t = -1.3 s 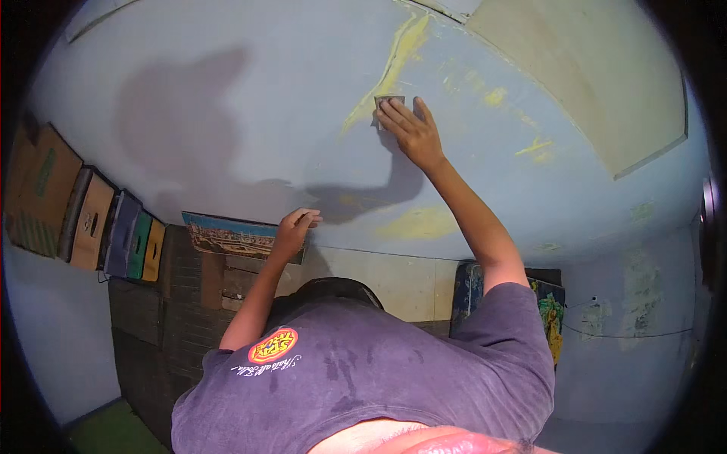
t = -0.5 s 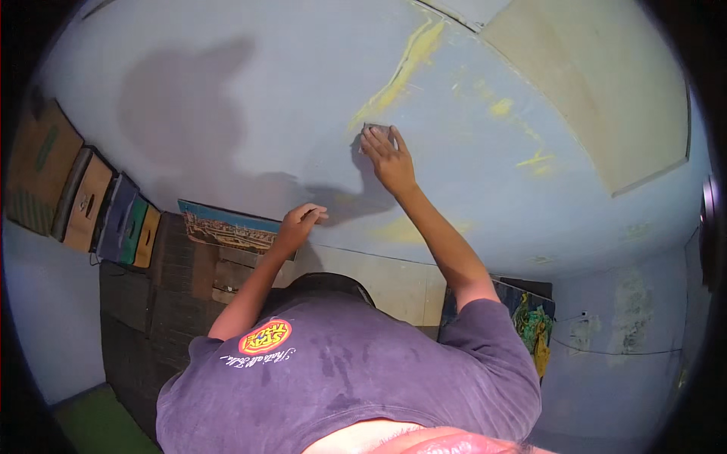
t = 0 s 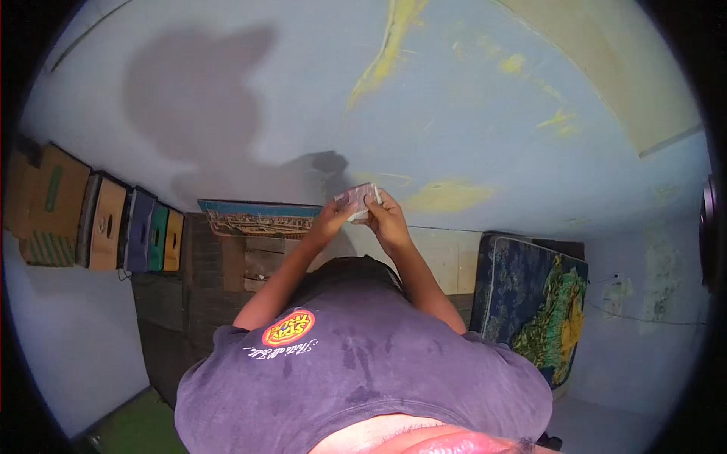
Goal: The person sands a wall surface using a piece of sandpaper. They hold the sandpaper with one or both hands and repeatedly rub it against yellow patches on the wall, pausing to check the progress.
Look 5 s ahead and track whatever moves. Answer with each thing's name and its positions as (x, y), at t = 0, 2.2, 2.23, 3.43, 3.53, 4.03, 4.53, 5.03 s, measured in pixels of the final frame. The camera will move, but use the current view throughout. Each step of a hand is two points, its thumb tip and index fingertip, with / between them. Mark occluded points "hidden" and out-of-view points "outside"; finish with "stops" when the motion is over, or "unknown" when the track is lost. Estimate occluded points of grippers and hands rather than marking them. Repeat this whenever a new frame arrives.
folded piece of sandpaper: (358, 201) (394, 17) (400, 4) (376, 46) (375, 51) (402, 18) (420, 20) (393, 75)
left hand: (353, 205)/(357, 191) (389, 51)/(399, 27) (394, 35)/(406, 10) (377, 64)/(382, 42) (376, 68)/(382, 46) (402, 36)/(413, 18) (417, 40)/(426, 19) (391, 89)/(404, 73)
right hand: (369, 194)/(361, 191) (407, 201)/(399, 199) (407, 201)/(398, 199) (401, 207)/(393, 207) (402, 206)/(394, 205) (398, 208)/(390, 207) (405, 209)/(397, 208) (433, 217)/(427, 214)

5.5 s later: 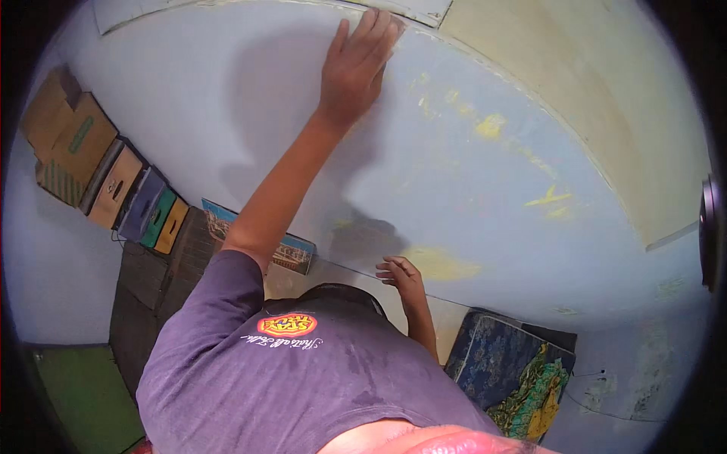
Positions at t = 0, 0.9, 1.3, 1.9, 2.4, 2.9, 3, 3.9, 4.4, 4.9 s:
folded piece of sandpaper: (386, 27) (388, 38) (357, 141) (386, 28) (357, 124) (383, 70) (375, 102) (381, 79) (347, 205) (372, 246)
left hand: (381, 55)/(392, 30) (386, 65)/(397, 38) (354, 155)/(363, 138) (381, 52)/(394, 33) (350, 139)/(365, 120) (376, 90)/(391, 73) (369, 120)/(381, 104) (371, 99)/(388, 82) (348, 215)/(354, 201) (362, 237)/(369, 235)
right hand: (391, 263)/(383, 259) (363, 273)/(356, 269) (367, 274)/(360, 271) (358, 272)/(351, 270) (358, 274)/(350, 271) (358, 280)/(351, 277) (360, 280)/(353, 278) (357, 272)/(351, 271) (358, 271)/(352, 269) (376, 254)/(371, 242)

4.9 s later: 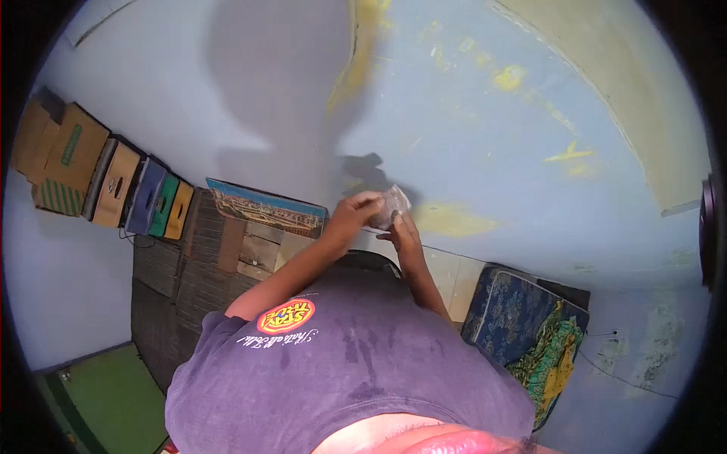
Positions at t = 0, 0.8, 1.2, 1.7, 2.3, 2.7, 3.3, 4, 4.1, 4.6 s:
folded piece of sandpaper: (389, 208) (413, 152) (400, 13) (414, 2) (380, 50) (379, 66) (385, 35) outside (408, 12) (377, 107)
left hand: (378, 199)/(385, 196) (345, 194)/(358, 214) (330, 199)/(345, 216) (316, 204)/(330, 219) (309, 214)/(319, 229) (315, 221)/(325, 236) (321, 223)/(331, 238) (328, 221)/(338, 236) (328, 221)/(338, 236) (323, 215)/(333, 229)
right hand: (394, 215)/(386, 203) (422, 153)/(405, 138) (409, 33)/(386, 14) (419, 27)/(394, 12) (390, 70)/(365, 56) (390, 76)/(371, 58) (396, 49)/(374, 32) (424, 15)/outside (412, 31)/(393, 10) (390, 112)/(372, 97)

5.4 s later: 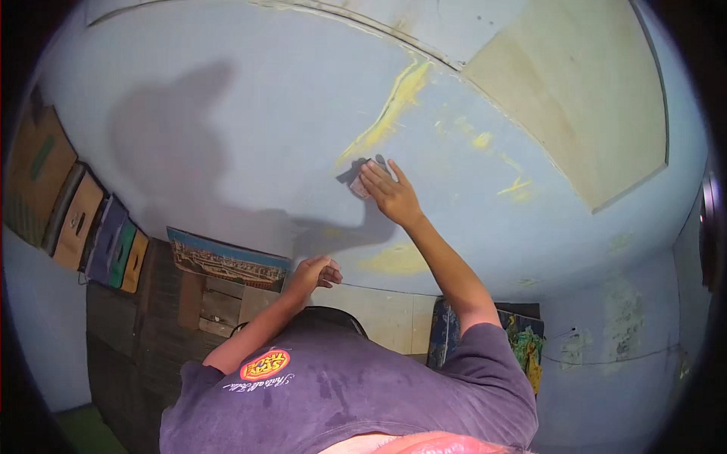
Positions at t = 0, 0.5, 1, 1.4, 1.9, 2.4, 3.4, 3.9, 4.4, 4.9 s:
folded piece of sandpaper: (365, 182) (442, 81) (438, 85) (385, 151) (436, 97) (364, 166) (371, 163) (381, 234) (340, 261) (327, 264)
right hand: (376, 186)/(365, 172) (445, 92)/(439, 78) (434, 94)/(426, 78) (380, 158)/(376, 143) (431, 108)/(423, 93) (362, 172)/(354, 160) (368, 170)/(361, 157) (387, 233)/(388, 227) (346, 271)/(355, 260) (337, 274)/(339, 267)

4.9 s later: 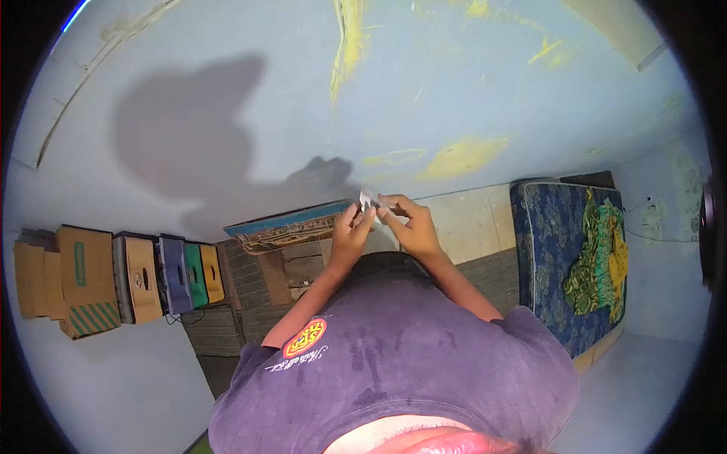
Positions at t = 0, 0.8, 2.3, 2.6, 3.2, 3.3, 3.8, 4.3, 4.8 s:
folded piece of sandpaper: (370, 204) (387, 219) outside (357, 40) outside (356, 25) (362, 65) (359, 58) (379, 56)
left hand: (370, 210)/(374, 210) (391, 238)/(382, 197) outside (363, 48)/(371, 27) outside (364, 34)/(371, 15) (368, 78)/(374, 56) (359, 70)/(367, 50) (381, 73)/(393, 51)
right hand: (384, 211)/(385, 201) (392, 210)/(387, 217) (439, 186)/(430, 186) (435, 179)/(426, 179) (438, 187)/(428, 187) (438, 188)/(429, 188) (433, 193)/(425, 196) (434, 198)/(426, 201) (430, 198)/(422, 201)

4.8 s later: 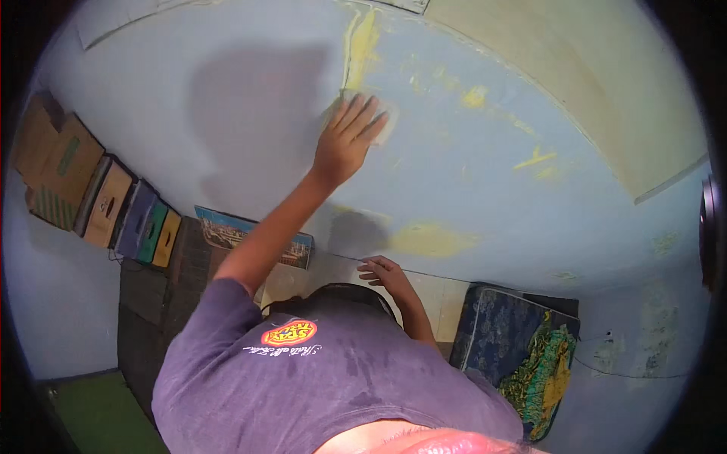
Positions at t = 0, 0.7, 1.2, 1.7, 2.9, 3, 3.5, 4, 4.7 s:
folded piece of sandpaper: (368, 115) (356, 142) (377, 39) (345, 193) (357, 183) (371, 164) (387, 79) (350, 181) (393, 91)
left hand: (363, 131)/(380, 114) (356, 152)/(370, 141) (385, 56)/(405, 41) (345, 203)/(357, 191) (354, 193)/(367, 180) (369, 179)/(382, 167) (386, 91)/(406, 80) (347, 192)/(360, 181) (388, 104)/(407, 91)
right hand: (369, 261)/(363, 262) (375, 265)/(368, 264) (368, 263)/(361, 263) (373, 262)/(365, 262) (385, 262)/(378, 262) (385, 263)/(378, 263) (376, 270)/(369, 270) (380, 264)/(373, 265) (384, 273)/(375, 274)

